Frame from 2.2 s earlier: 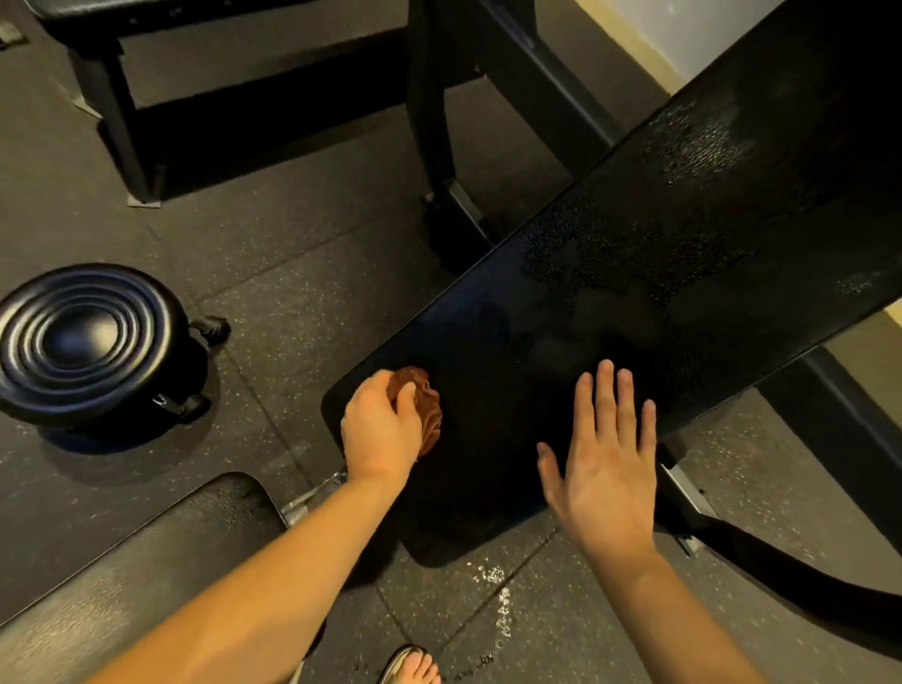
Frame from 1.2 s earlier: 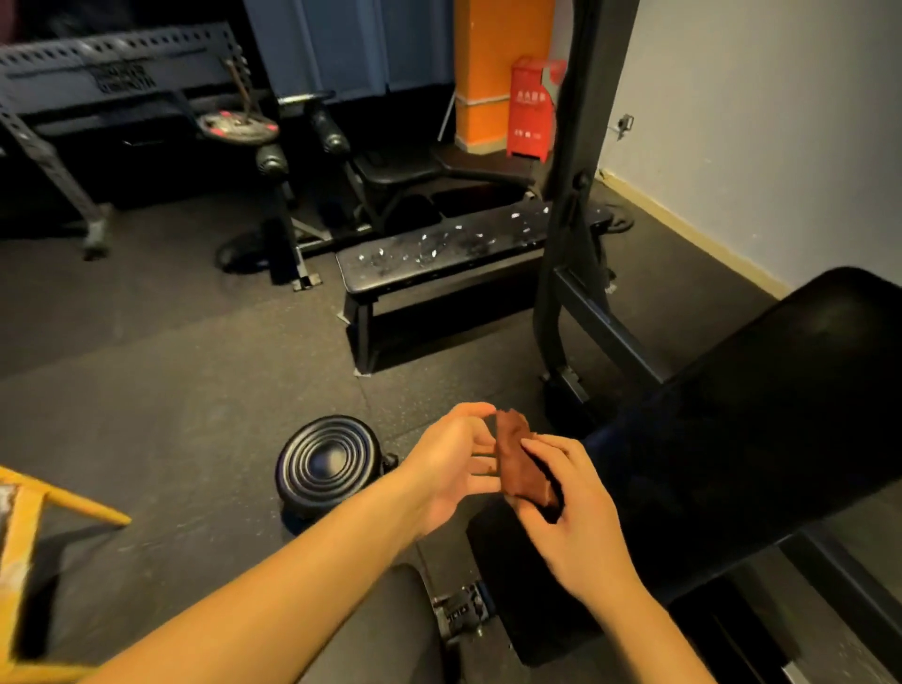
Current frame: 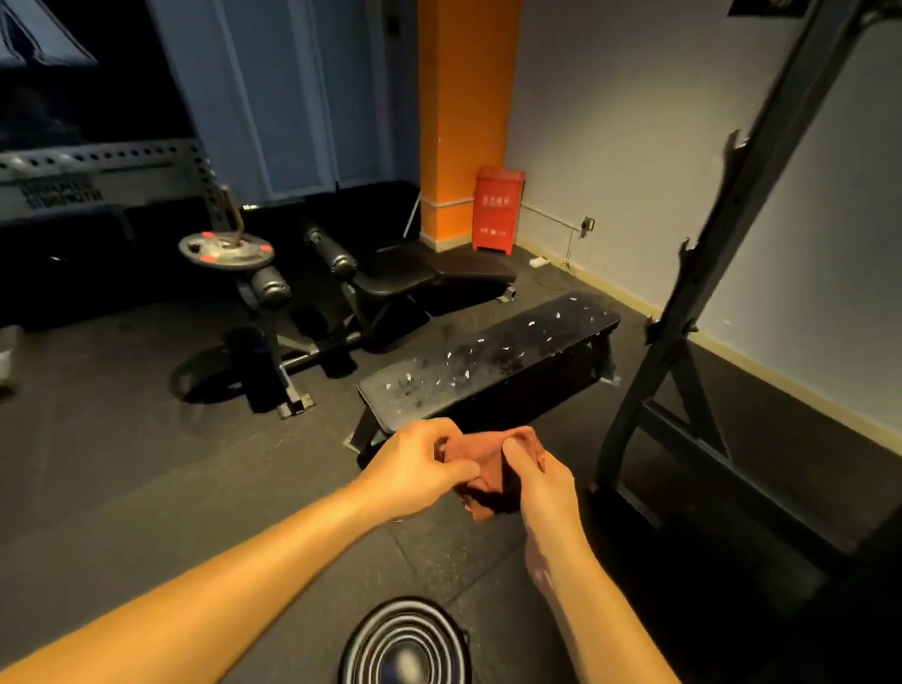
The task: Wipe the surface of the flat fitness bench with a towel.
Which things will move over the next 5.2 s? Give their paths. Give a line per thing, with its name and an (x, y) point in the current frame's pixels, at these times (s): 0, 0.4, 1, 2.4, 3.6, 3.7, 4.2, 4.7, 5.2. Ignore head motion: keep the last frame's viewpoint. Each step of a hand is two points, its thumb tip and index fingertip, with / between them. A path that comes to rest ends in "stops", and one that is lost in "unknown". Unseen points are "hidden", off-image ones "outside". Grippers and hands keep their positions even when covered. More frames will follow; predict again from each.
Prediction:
reddish-brown towel: (492, 468) (424, 387) (430, 359) (409, 410) (416, 386) (424, 372) (418, 369) (407, 375) (399, 379)
left hand: (481, 467)/(462, 463) (390, 413)/(380, 394) (378, 373)/(369, 364) (394, 429)/(383, 418) (400, 424)/(376, 400) (401, 424)/(376, 400) (403, 421)/(375, 399) (397, 411)/(372, 392) (396, 412)/(369, 395)
right hand: (506, 445)/(493, 446) (429, 364)/(431, 358) (426, 349)/(423, 348) (404, 403)/(411, 401) (413, 380)/(418, 379) (419, 367)/(424, 364) (416, 362)/(418, 359) (406, 369)/(409, 365) (399, 372)/(399, 368)

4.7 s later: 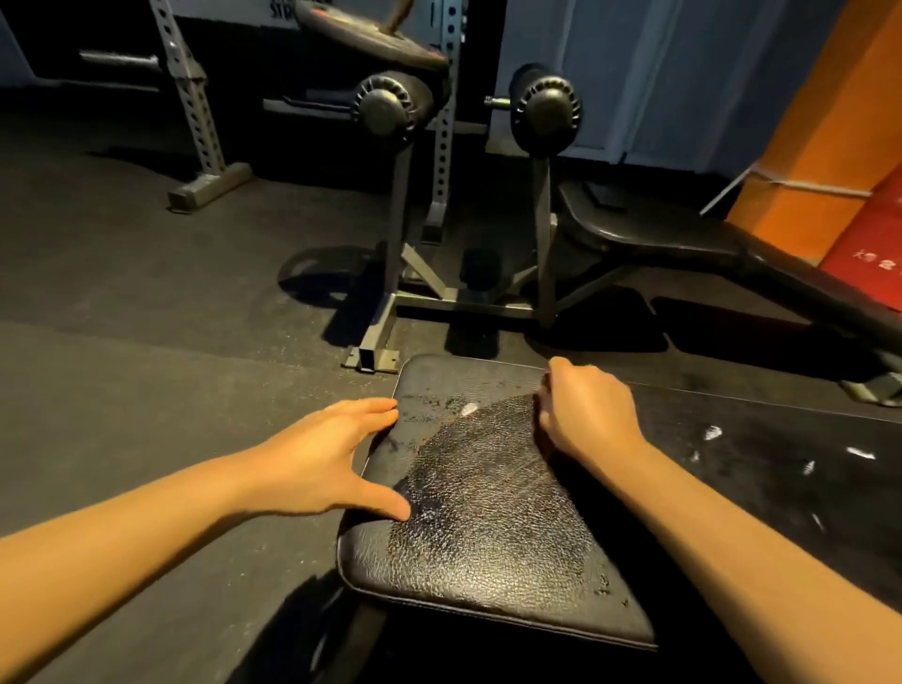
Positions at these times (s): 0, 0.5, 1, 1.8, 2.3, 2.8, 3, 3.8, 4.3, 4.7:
reddish-brown towel: (541, 409) (510, 406) (434, 442) (447, 468) (447, 476) (438, 514) (487, 401) (414, 458) (451, 432) (535, 391)
left hand: (412, 507)/(406, 395) (405, 508)/(395, 398) (390, 514)/(390, 403) (391, 507)/(390, 405) (414, 508)/(381, 436) (446, 602)/(423, 523) (430, 586)/(403, 502) (438, 595)/(372, 485) (422, 580)/(368, 475) (422, 581)/(375, 481)
right hand: (547, 391)/(561, 384) (517, 386)/(526, 375) (426, 429)/(438, 424) (445, 462)/(459, 470) (444, 476)/(453, 467) (439, 529)/(441, 513) (480, 395)/(494, 395) (417, 455)/(423, 443) (448, 426)/(454, 418) (533, 385)/(544, 384)

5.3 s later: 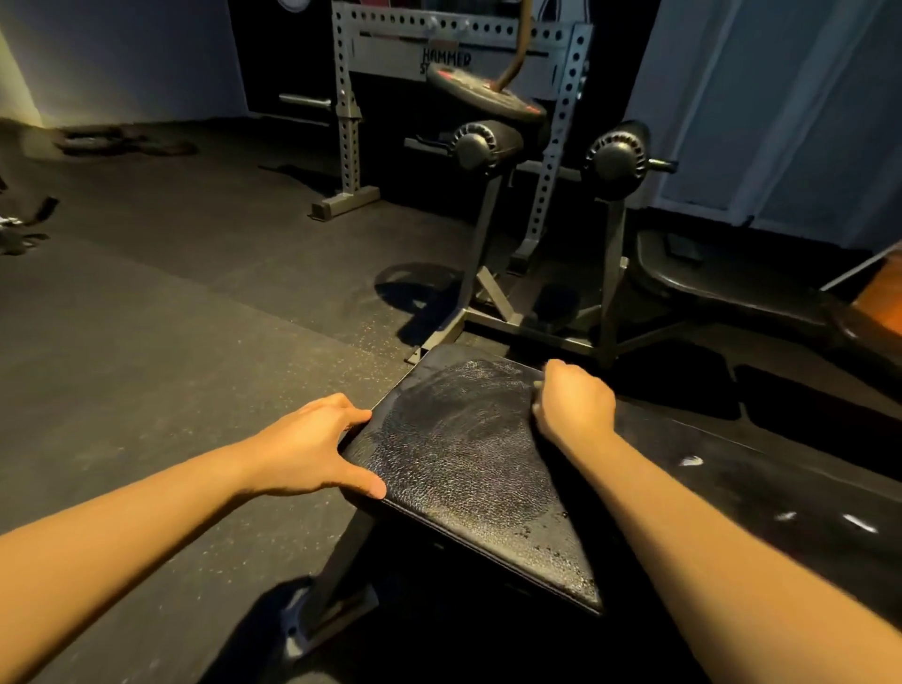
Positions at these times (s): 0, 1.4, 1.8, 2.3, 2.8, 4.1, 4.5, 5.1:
reddish-brown towel: (538, 399) (620, 432) (599, 394) hidden hidden (467, 348) (414, 367) (421, 401)
left hand: (391, 487)/(389, 425) (442, 501)/(443, 411) (457, 450)/(438, 393) (455, 446)/(437, 394) (420, 442)/(399, 397) (411, 447)/(397, 406) (413, 450)/(390, 419) (422, 423)/(413, 393)
right hand: (538, 391)/(551, 385) (613, 418)/(628, 428) (603, 393)/(609, 393) (550, 381)/(558, 378) (504, 359)/(509, 356) (470, 346)/(473, 349) (414, 367)/(420, 369) (420, 404)/(424, 405)

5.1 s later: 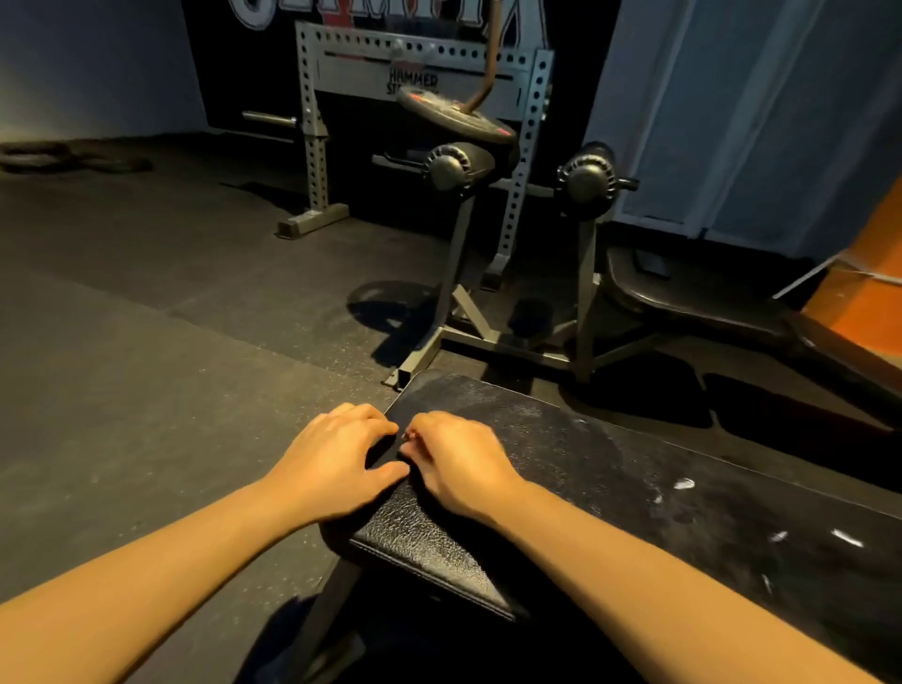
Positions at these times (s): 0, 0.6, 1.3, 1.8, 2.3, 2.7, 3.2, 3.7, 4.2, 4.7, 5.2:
reddish-brown towel: (409, 437) (439, 438) (447, 423) (471, 372) (550, 453) (565, 578) (623, 498) (629, 621) (640, 513) (591, 451) (634, 464)
left hand: (413, 464)/(399, 427) (406, 468)/(395, 432) (451, 394)/(460, 394) (470, 366)/(466, 366) (564, 457)/(551, 459) (566, 588)/(575, 590) (627, 487)/(639, 486) (643, 625)/(662, 615) (643, 507)/(652, 515) (595, 453)/(592, 460) (637, 467)/(640, 465)
right hand: (408, 442)/(412, 441) (417, 412)/(431, 423) (530, 377)/(511, 404) (546, 448)/(549, 457) (673, 482)/(665, 490) (702, 652)/(731, 578) outside/(751, 583) outside/(780, 610) (713, 675)/(867, 668) (709, 675)/outside (711, 672)/outside

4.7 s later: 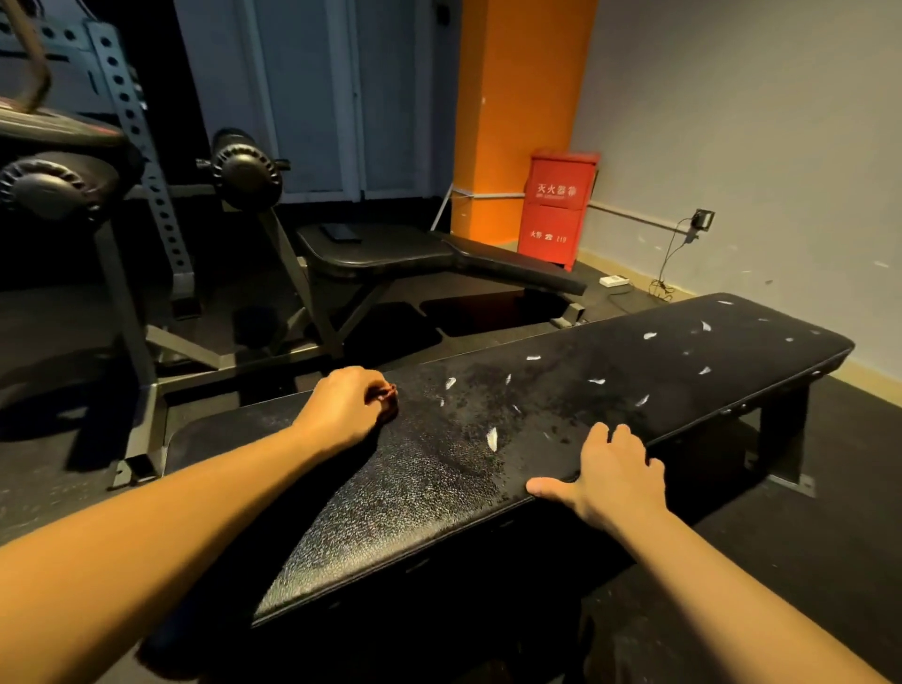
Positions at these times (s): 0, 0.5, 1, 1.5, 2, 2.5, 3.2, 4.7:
reddish-brown towel: (385, 399) (417, 390) (421, 384) (452, 418) (470, 443) (523, 454) (399, 372) (456, 359)
left hand: (389, 399)/(390, 405) (420, 390)/(421, 388) (423, 382)/(422, 387) (449, 421)/(455, 418) (468, 451)/(476, 446) (520, 456)/(532, 452) (401, 371)/(402, 374) (452, 359)/(454, 362)
right hand: (519, 478)/(600, 433) (519, 475)/(580, 412) (528, 478)/(570, 421) (532, 476)/(580, 417) (532, 469)/(578, 419) (531, 482)/(580, 428) (533, 474)/(578, 419) (529, 480)/(574, 436)

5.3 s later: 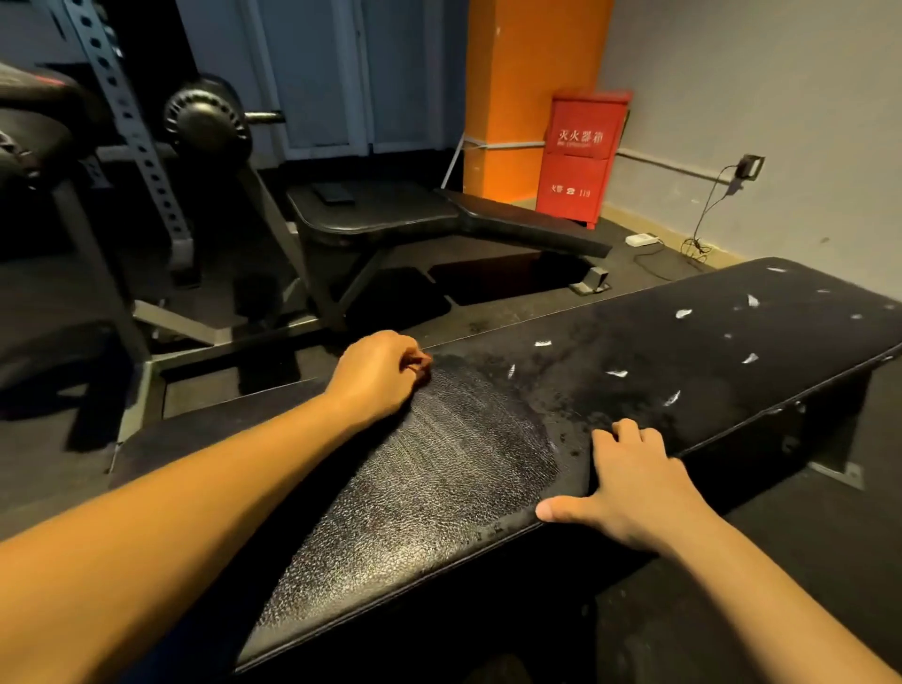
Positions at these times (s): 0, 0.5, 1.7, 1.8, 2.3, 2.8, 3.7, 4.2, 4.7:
reddish-brown towel: (419, 367) (407, 380) (377, 415) (351, 430) (475, 357) (422, 368) (445, 450) (490, 390) (484, 366)
left hand: (417, 364)/(421, 367) (411, 377)/(408, 385) (309, 424)/(334, 421) (300, 412)/(321, 412) (323, 429)/(331, 417) (328, 437)/(304, 436) (345, 455)/(337, 429) (433, 423)/(421, 392) (446, 403)/(423, 391)
right hand: (528, 506)/(588, 444) (526, 505)/(589, 448) (380, 419)/(380, 408) (362, 439)/(356, 429) (470, 347)/(478, 341) (407, 367)/(413, 362) (441, 455)/(447, 445) (496, 399)/(497, 385) (493, 369)/(495, 357)

